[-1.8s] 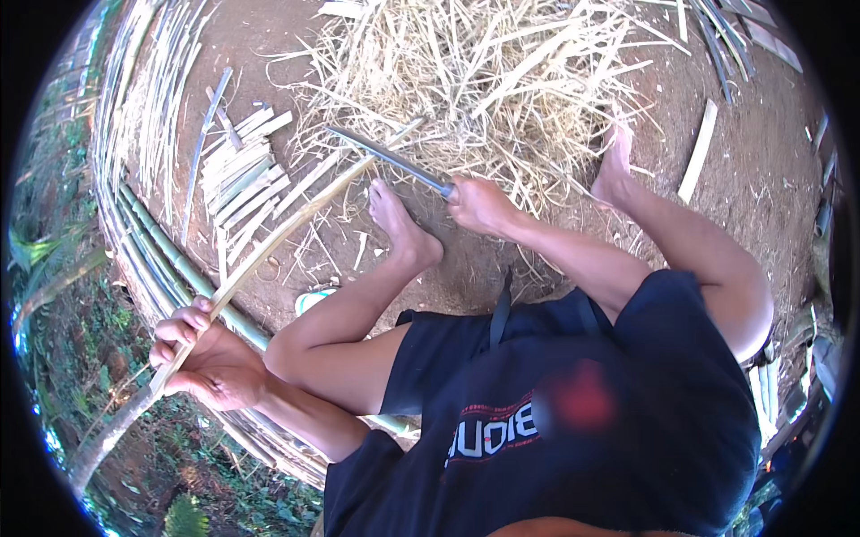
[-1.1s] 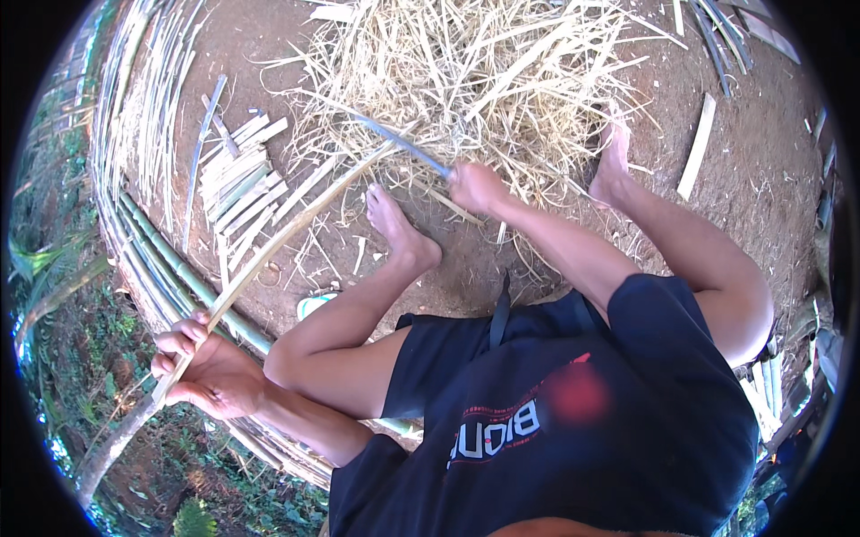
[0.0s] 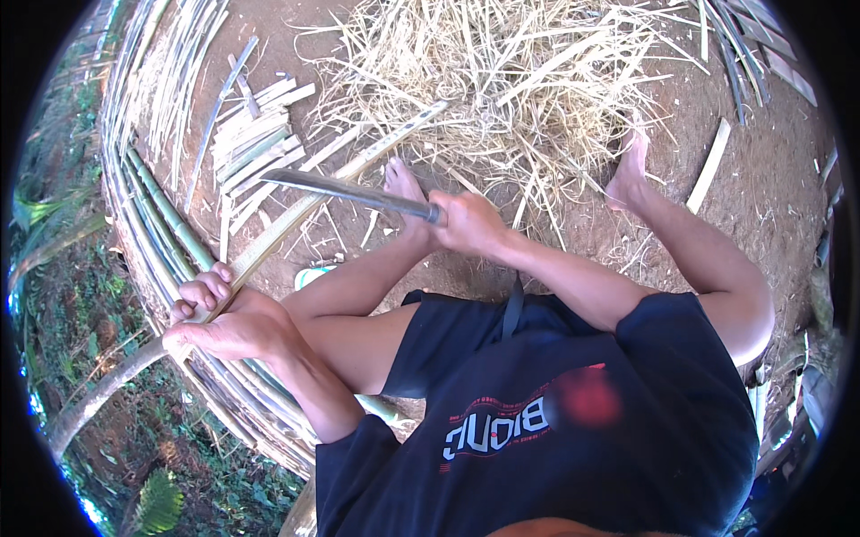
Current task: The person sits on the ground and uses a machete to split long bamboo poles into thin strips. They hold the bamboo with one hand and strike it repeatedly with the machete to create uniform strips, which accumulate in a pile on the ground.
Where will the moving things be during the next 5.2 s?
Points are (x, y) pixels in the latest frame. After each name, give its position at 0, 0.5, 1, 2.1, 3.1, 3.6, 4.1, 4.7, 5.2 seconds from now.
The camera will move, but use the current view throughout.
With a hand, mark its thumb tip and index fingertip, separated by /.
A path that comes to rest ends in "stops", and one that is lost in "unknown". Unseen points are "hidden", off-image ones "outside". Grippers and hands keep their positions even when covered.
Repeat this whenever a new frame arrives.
machete: (379, 200) (399, 160) (415, 159) (427, 158) (444, 152) (471, 140) (402, 167) (358, 206) (356, 247)
long bamboo strip: (298, 211) (298, 204) (307, 197) (317, 180) (297, 204) (287, 210) (278, 236) (281, 244) (290, 237)
left hand: (165, 342)/(186, 306) (158, 331)/(185, 299) (154, 339)/(182, 303) (151, 309)/(178, 282) (157, 323)/(183, 299) (158, 318)/(178, 296) (151, 364)/(180, 345) (158, 369)/(187, 342) (162, 387)/(191, 349)
right hand: (447, 218)/(439, 215) (449, 191)/(445, 188) (461, 190)/(454, 187) (475, 178)/(472, 180) (483, 180)/(483, 178) (497, 176)/(497, 175) (448, 206)/(446, 181) (417, 232)/(419, 228) (433, 244)/(423, 229)

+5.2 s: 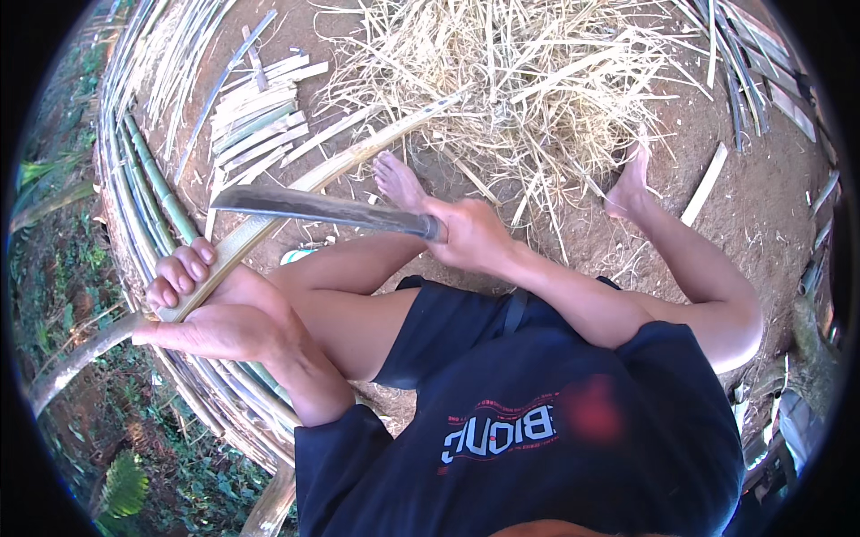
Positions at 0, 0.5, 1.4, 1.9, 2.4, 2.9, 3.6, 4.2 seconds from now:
machete: (363, 216) (395, 167) (402, 163) (415, 164) (415, 175) (492, 132) (513, 152) (513, 152)
long bamboo strip: (302, 188) (304, 182) (307, 172) (293, 197) (308, 172) (300, 172) (258, 236) (210, 115)
left hand: (133, 345)/(173, 301) (126, 337)/(169, 292) (129, 338)/(163, 287) (128, 362)/(157, 316) (132, 332)/(162, 284) (128, 315)/(158, 281) (91, 353)/(123, 354) (92, 120)/(132, 65)
right hand: (440, 224)/(431, 208) (448, 213)/(450, 204) (451, 211)/(450, 200) (456, 201)/(454, 191) (470, 194)/(465, 189) (508, 170)/(509, 170) (438, 164)/(438, 132) (390, 189)/(387, 197)

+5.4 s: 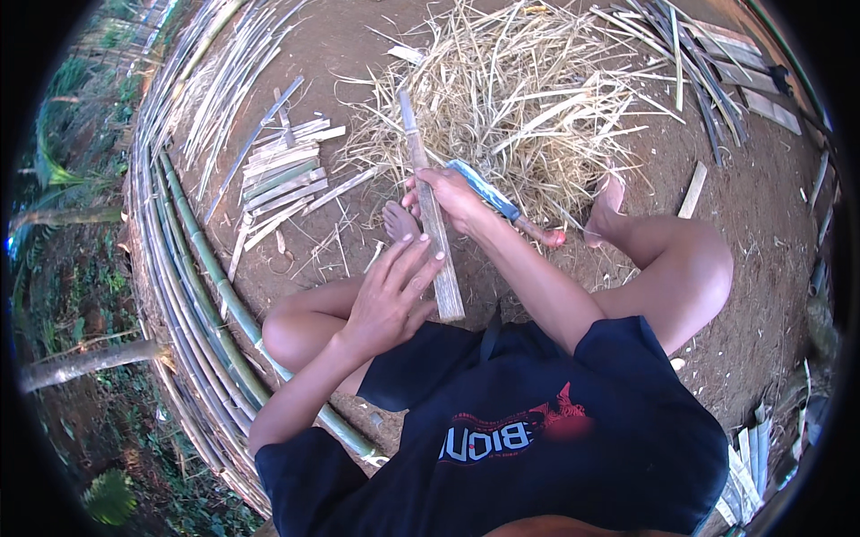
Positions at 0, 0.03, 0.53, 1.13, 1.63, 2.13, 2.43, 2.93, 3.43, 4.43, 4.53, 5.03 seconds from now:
machete: (497, 201) (497, 201) (495, 199) (480, 193) (436, 174) (420, 224) (434, 221) (463, 220) (449, 224) (425, 217) stops
long bamboo strip: (427, 201) (428, 202) (283, 168) (255, 162) (295, 198) (312, 259) (315, 255) (314, 255) (314, 257) (324, 240) stops
left hand: (422, 298)/(443, 259) (422, 292)/(441, 257) (188, 212)/(195, 197) (122, 184)/(125, 166) (131, 235)/(168, 211) (161, 355)/(187, 326) (164, 362)/(185, 332) (158, 354)/(178, 326) (160, 359)/(183, 331) (159, 326)/(206, 326) (159, 329)/(207, 328) (160, 319)/(202, 326)
right hand: (417, 168)/(407, 185) (416, 171)/(406, 189) (506, 214)/(514, 204) (482, 219)/(491, 226) (449, 213)/(453, 211) (435, 255)/(440, 256) (455, 249)/(458, 251) (480, 247)/(481, 248) (471, 251)/(475, 256) (446, 249)/(453, 251) (450, 252)/(454, 251) (459, 242)/(462, 244)

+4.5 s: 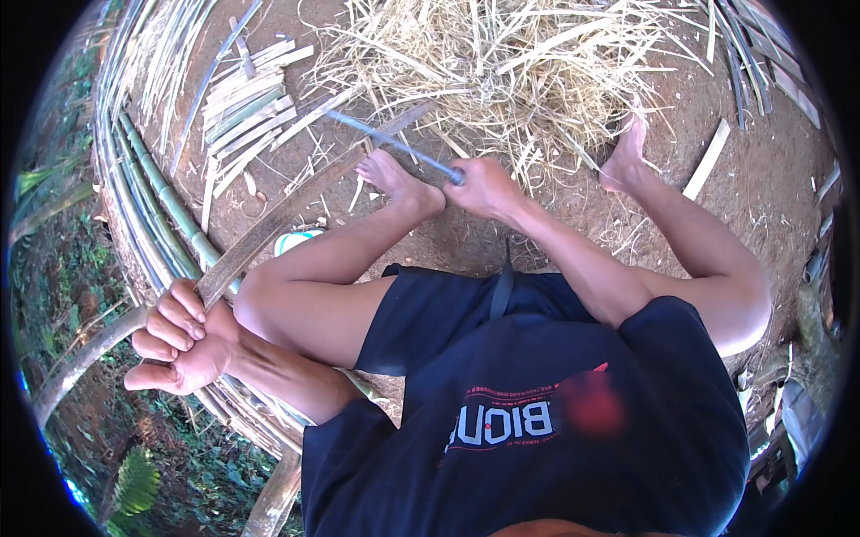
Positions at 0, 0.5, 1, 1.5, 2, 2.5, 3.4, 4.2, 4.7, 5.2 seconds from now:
machete: (414, 153) (417, 147) (458, 132) (398, 173) (466, 143) (463, 133) (441, 127) (363, 157) (442, 130) (350, 187)
long bamboo strip: (289, 208) (287, 201) (283, 194) (282, 194) (281, 191) (273, 190) (273, 182) (249, 197) (261, 179) (263, 181)
left hand: (124, 378)/(170, 355) (121, 365)/(166, 351) (115, 343)/(160, 335) (130, 323)/(160, 320) (132, 321)/(147, 294) (143, 350)/(148, 305) (134, 340)/(150, 300) (142, 325)/(145, 292) (137, 314)/(138, 283) (127, 302)/(138, 278)
right hand: (447, 190)/(450, 187) (456, 175)/(459, 175) (482, 165)/(485, 171) (435, 193)/(438, 187) (479, 174)/(482, 174) (469, 166)/(476, 171) (473, 165)/(476, 166) (412, 189)/(411, 182) (474, 166)/(477, 164) (403, 200)/(409, 189)

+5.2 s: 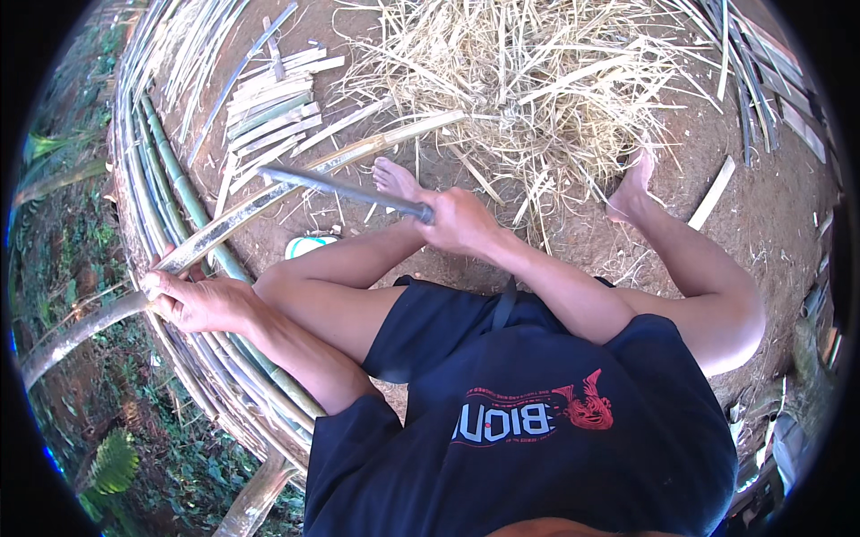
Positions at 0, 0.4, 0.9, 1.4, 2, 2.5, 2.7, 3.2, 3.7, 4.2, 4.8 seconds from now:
machete: (374, 199) (375, 191) (424, 156) (402, 158) (440, 135) (448, 149) (446, 147) (484, 137) (499, 144) (440, 152) (456, 144)
long bamboo strip: (296, 183) (299, 180) (297, 182) (299, 175) (307, 170) (310, 161) (304, 167) (303, 166) (304, 163) (301, 171) (308, 153)
left hand: (146, 278)/(158, 257) (154, 277)/(164, 261) (153, 279)/(160, 263) (154, 273)/(166, 260) (148, 263)/(162, 253) (146, 254)/(164, 246) (150, 254)/(164, 245) (151, 250)/(169, 244) (155, 249)/(159, 235) (164, 258)/(172, 247) (161, 232)/(171, 226)
right hand: (423, 216)/(429, 207) (434, 214)/(434, 210) (448, 192)/(450, 186) (450, 198)/(448, 193) (470, 174)/(471, 171) (481, 173)/(481, 172) (482, 179)/(483, 181) (502, 171)/(503, 170) (508, 177)/(511, 179) (464, 188)/(465, 189) (492, 181)/(493, 182)

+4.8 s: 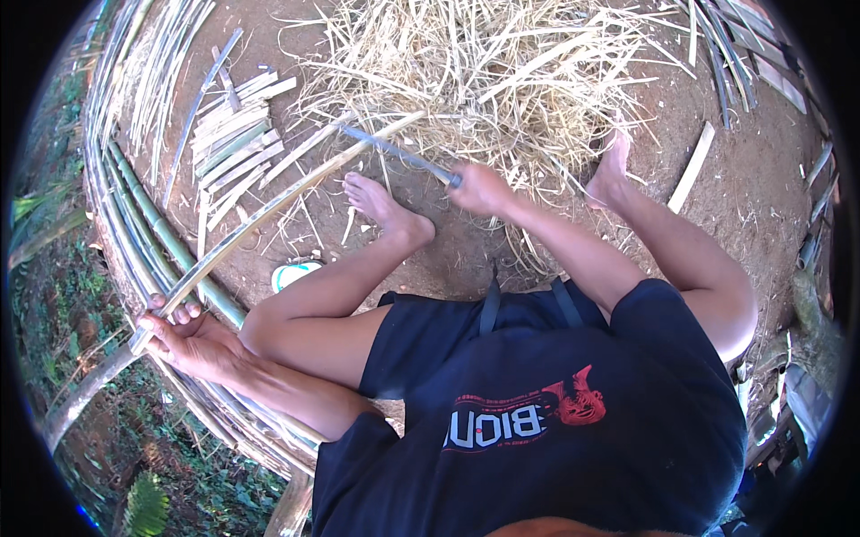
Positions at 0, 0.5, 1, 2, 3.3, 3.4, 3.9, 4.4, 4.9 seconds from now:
machete: (417, 161) (473, 144) (471, 181) (471, 181) (484, 153) (481, 154) (501, 118) outside outside
long bamboo strip: (265, 211) (249, 236) (202, 294) (364, 35) (267, 31) (258, 30) (230, 12) outside outside
left hand: (145, 322)/(152, 312) (138, 365)/(127, 335) (91, 397)/(99, 377) (266, 28)/(342, 23) (263, 57)/(289, 44) (255, 56)/(283, 43) (235, 52)/(242, 32) (266, 29)/(287, 36) (333, 15)/(329, 19)
right hand: (461, 190)/(463, 190) (496, 174)/(506, 172) (457, 137)/(466, 127) (379, 74)/(414, 92) (512, 180)/(523, 162) (509, 191)/(523, 178) (534, 168)/(560, 160) (569, 25)/(579, 18) (621, 2)/(624, 2)

